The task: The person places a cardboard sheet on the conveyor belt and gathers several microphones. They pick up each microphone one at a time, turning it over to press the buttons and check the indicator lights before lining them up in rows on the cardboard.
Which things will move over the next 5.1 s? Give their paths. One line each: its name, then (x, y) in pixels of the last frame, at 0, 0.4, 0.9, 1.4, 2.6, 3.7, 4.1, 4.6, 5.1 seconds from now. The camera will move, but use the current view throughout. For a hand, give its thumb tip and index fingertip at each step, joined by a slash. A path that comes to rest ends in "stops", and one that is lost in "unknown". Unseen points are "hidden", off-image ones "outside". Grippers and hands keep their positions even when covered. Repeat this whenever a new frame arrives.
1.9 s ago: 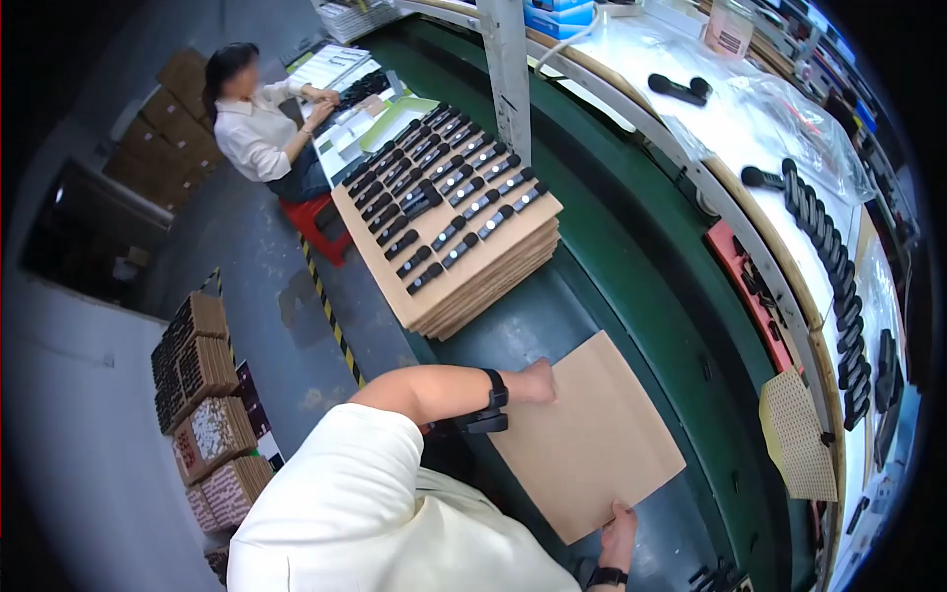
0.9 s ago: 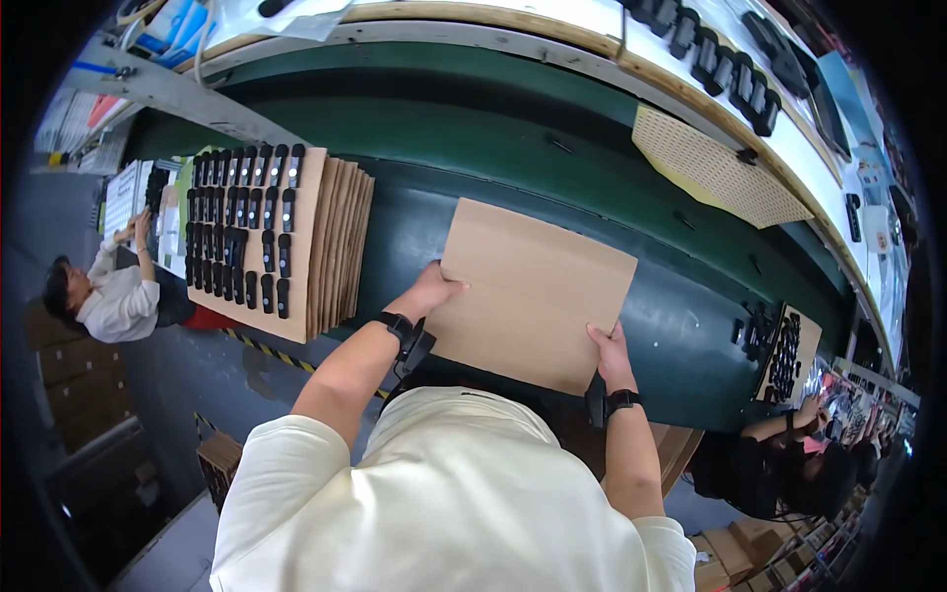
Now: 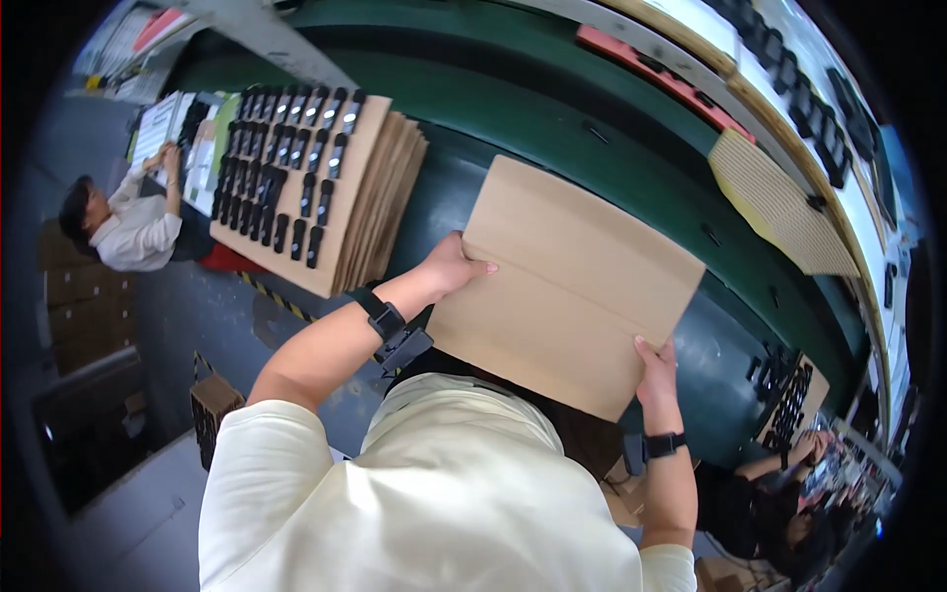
brown cardboard sheet: (565, 286) (543, 249) (344, 196) (256, 178) (286, 170) (258, 171) (302, 196) (540, 284) (567, 281)
left hand: (495, 267)/(495, 248) (430, 236)/(428, 220) (247, 191)/(258, 183) (196, 174)/(207, 156) (223, 159)/(234, 147) (186, 178)/(194, 172) (177, 271)/(167, 240) (449, 284)/(444, 263) (473, 134)/(459, 108)
right hand: (635, 339)/(650, 319) (650, 317)/(662, 285) (423, 225)/(444, 194) (304, 193)/(347, 173) (311, 213)/(388, 172) (304, 237)/(357, 181) (439, 262)/(467, 219) (631, 312)/(650, 297) (687, 232)/(698, 226)

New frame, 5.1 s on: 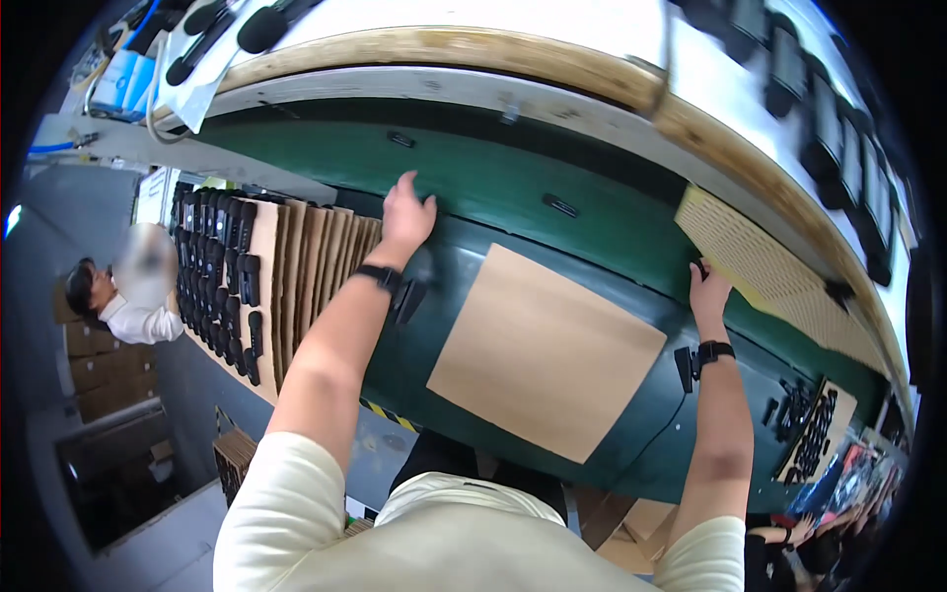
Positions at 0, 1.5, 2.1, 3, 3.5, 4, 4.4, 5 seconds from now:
small bunch of black microphones: hidden (651, 399) (693, 389) (670, 390) (668, 388) stops
left hand: (430, 198)/(411, 171) (610, 443)/(637, 423) (634, 418)/(665, 398) (651, 403)/(677, 389) (650, 393)/(679, 378) (649, 382)/(678, 367) stops
right hand: (686, 268)/(698, 259) (652, 398)/(652, 391) (674, 395)/(691, 390) (735, 339)/(759, 339) (715, 453)/(723, 449) (636, 510)/(646, 511) (641, 508)/(652, 508) (616, 537)/(615, 538)

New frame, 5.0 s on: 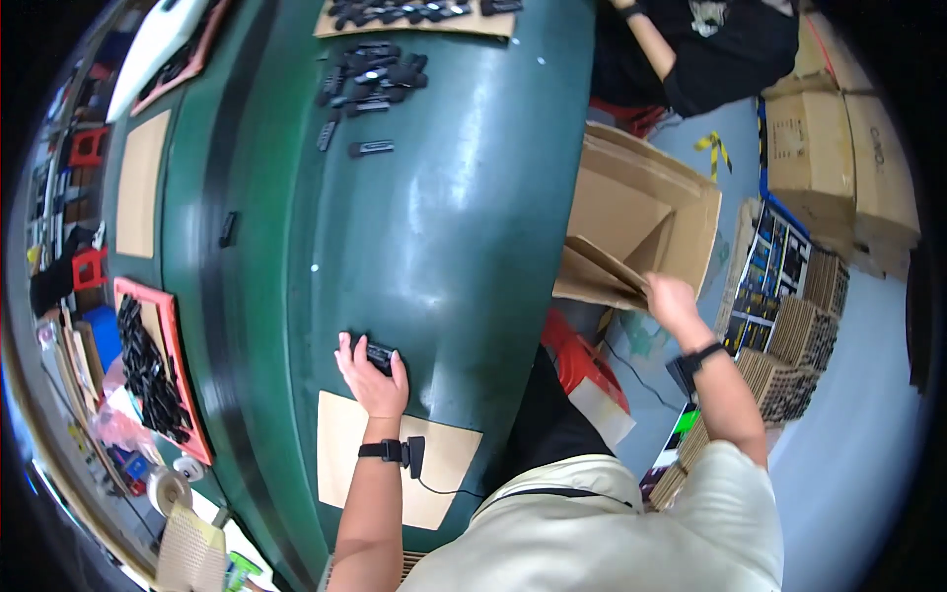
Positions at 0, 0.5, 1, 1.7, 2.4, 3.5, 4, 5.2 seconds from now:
brown cardboard sheet: (604, 269) (547, 290) (453, 258) (423, 259) stops
small bunch of black microphones: (376, 357) (382, 342) (329, 350) (387, 304) stops
pile of black microphones: (373, 77) (373, 77) (373, 77) (373, 77) (379, 86) (401, 225) (411, 223) (411, 223)
black clip-on microphone: (327, 132) (327, 132) (327, 132) (327, 132) (327, 132) (327, 132) (333, 137) (319, 244)
few black clip-on microphones: hidden hidden hidden hidden hidden (387, 126) (385, 120) (357, 198)
black clip-on microphone: hidden hidden hidden hidden hidden (336, 68) (336, 68) (361, 61)
left hand: (391, 355)/(361, 338) (404, 343)/(374, 330) (353, 332)/(322, 335) (365, 211)/(309, 182) (381, 119)/(360, 58) (411, 264)/(382, 198) (341, 151)/(330, 138) (351, 259)/(332, 248)
right hand: (646, 288)/(649, 285) (625, 423)/(585, 392) (491, 376)/(453, 352) (424, 121)/(415, 66) (406, 123)/(364, 66) (427, 272)/(394, 221) (402, 130)/(374, 113) (359, 72)/(350, 60)

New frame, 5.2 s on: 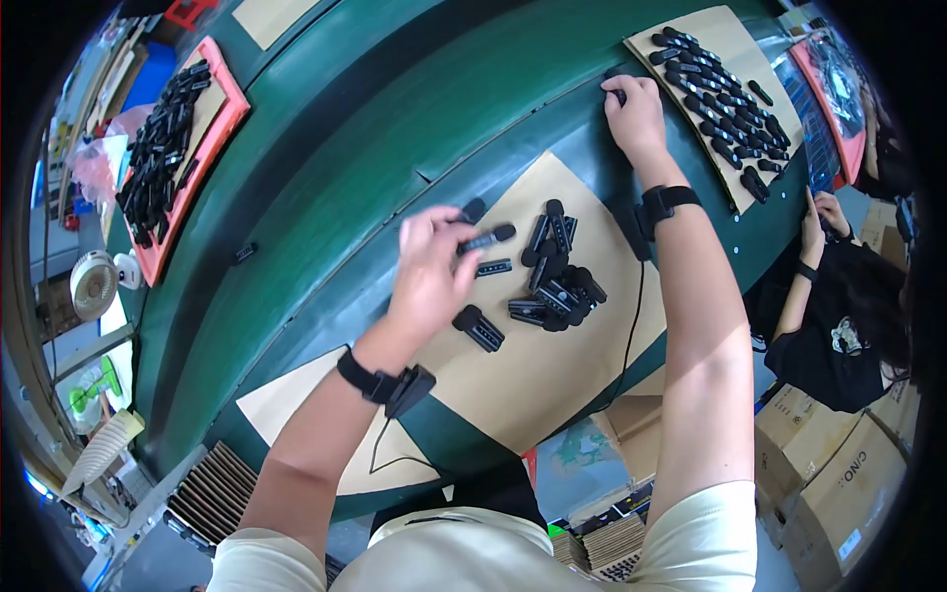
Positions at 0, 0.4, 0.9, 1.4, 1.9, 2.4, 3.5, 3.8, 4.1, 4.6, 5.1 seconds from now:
brown cardboard sheet: (525, 308) (525, 308) (521, 305) (520, 309) (454, 354) stops
small bunch of black microphones: (478, 327) (480, 330) (482, 307) (484, 312) hidden hidden hidden hidden hidden hidden hidden
pile of black microphones: (558, 278) (558, 278) (551, 273) (533, 270) (522, 276) stops
black clip-on microphone: (485, 238) (476, 262) (476, 262) (476, 262) hidden hidden hidden hidden hidden hidden hidden
black clip-on microphone: (616, 89) (591, 244) (595, 225) (595, 225) hidden hidden hidden hidden hidden hidden hidden
red plastic stool: hidden hidden hidden hidden hidden hidden hidden hidden (462, 412) (454, 442) (448, 442)
left hand: (471, 254)/(466, 231) (489, 344)/(480, 304) (489, 325)/(462, 271) (493, 321)/(473, 287) (379, 417)/(348, 392) (371, 474)/(352, 455) (341, 470)/(330, 468) (444, 455)/(441, 452) (450, 429)/(449, 420) (435, 460)/(433, 452) (528, 517)/(532, 512)
right hand: (609, 98)/(612, 80) (600, 268)/(590, 244) (582, 297)/(589, 261) (561, 268)/(558, 227) (448, 402)/(434, 379) (438, 413)/(406, 404) (399, 427)/(378, 411) (401, 416)/(377, 402) (412, 388)/(383, 386) (414, 403)/(383, 402) (420, 419)/(397, 400)

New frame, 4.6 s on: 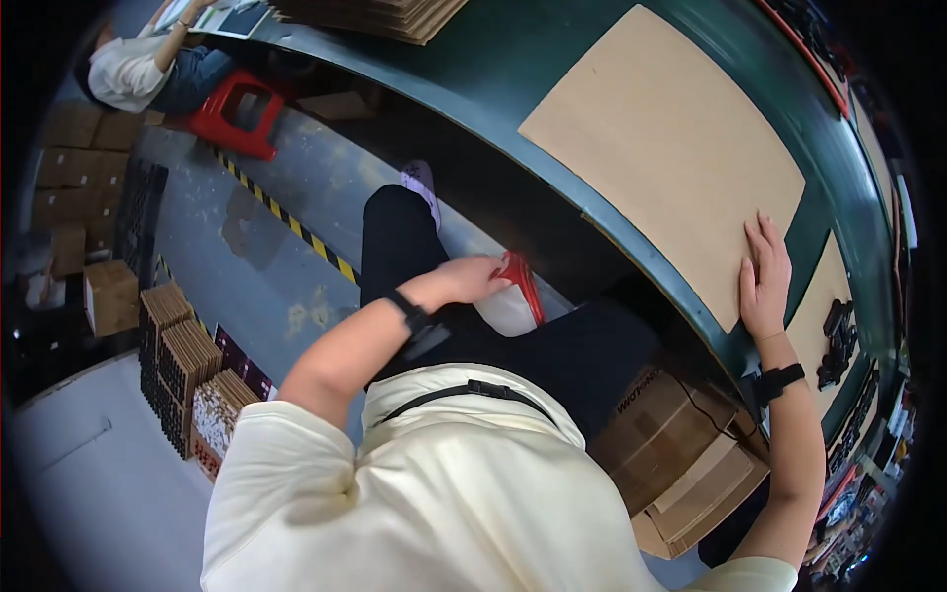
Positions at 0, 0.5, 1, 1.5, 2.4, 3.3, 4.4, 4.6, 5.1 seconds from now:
black clip-on microphone: (713, 15) (713, 15) (713, 15) (713, 15) (713, 15) (713, 15) (713, 15) outside outside
left hand: (506, 281)/(503, 272) (408, 440)/(408, 439) (443, 494)/(445, 495) (362, 260)/(363, 254) (511, 271)/(507, 275) (667, 238)/(687, 244) (741, 127)/(753, 148) (748, 129)/(760, 157) (731, 104)/(749, 133)
right hand: (754, 260)/(753, 224) (744, 271)/(746, 238) (735, 266)/(737, 235) (749, 259)/(752, 225) (731, 301)/(732, 264) (738, 273)/(741, 233) outside outside outside

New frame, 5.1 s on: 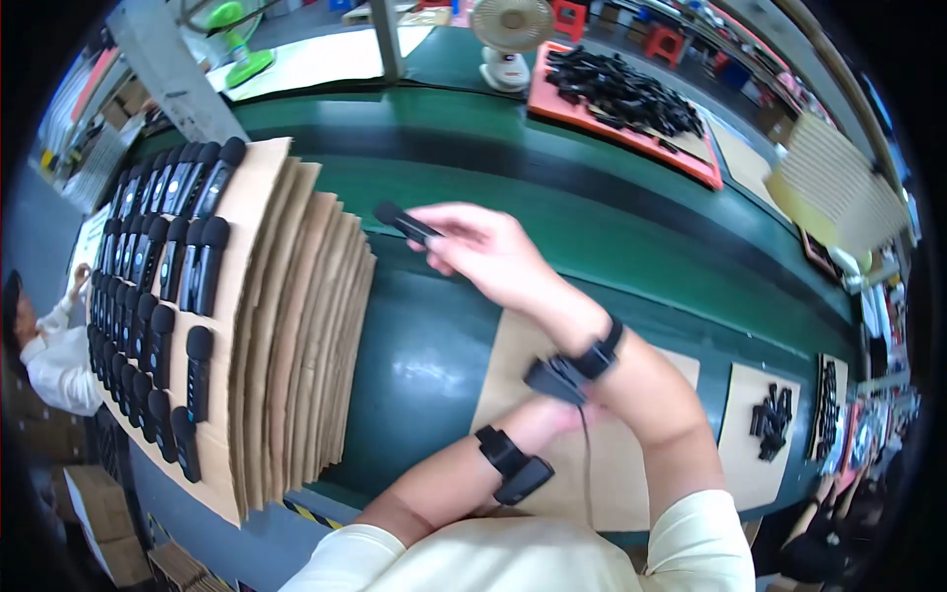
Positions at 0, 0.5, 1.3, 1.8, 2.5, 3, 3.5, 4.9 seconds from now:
black clip-on microphone: (410, 225) (671, 408) (654, 415) (650, 429) (614, 434) (603, 439) (602, 441) (603, 450)
left hand: (615, 365)/(638, 371) (610, 360)/(626, 362) (615, 365)/(630, 371) (598, 390)/(604, 373) (585, 438)/(588, 416) (587, 444)/(598, 425) (592, 448)/(599, 429) (581, 450)/(594, 439)
right hand: (438, 244)/(422, 219) (666, 401)/(660, 383) (635, 393)/(630, 383) (632, 412)/(633, 398) (605, 443)/(611, 420) (603, 449)/(614, 427) (603, 450)/(614, 429) (606, 450)/(601, 440)

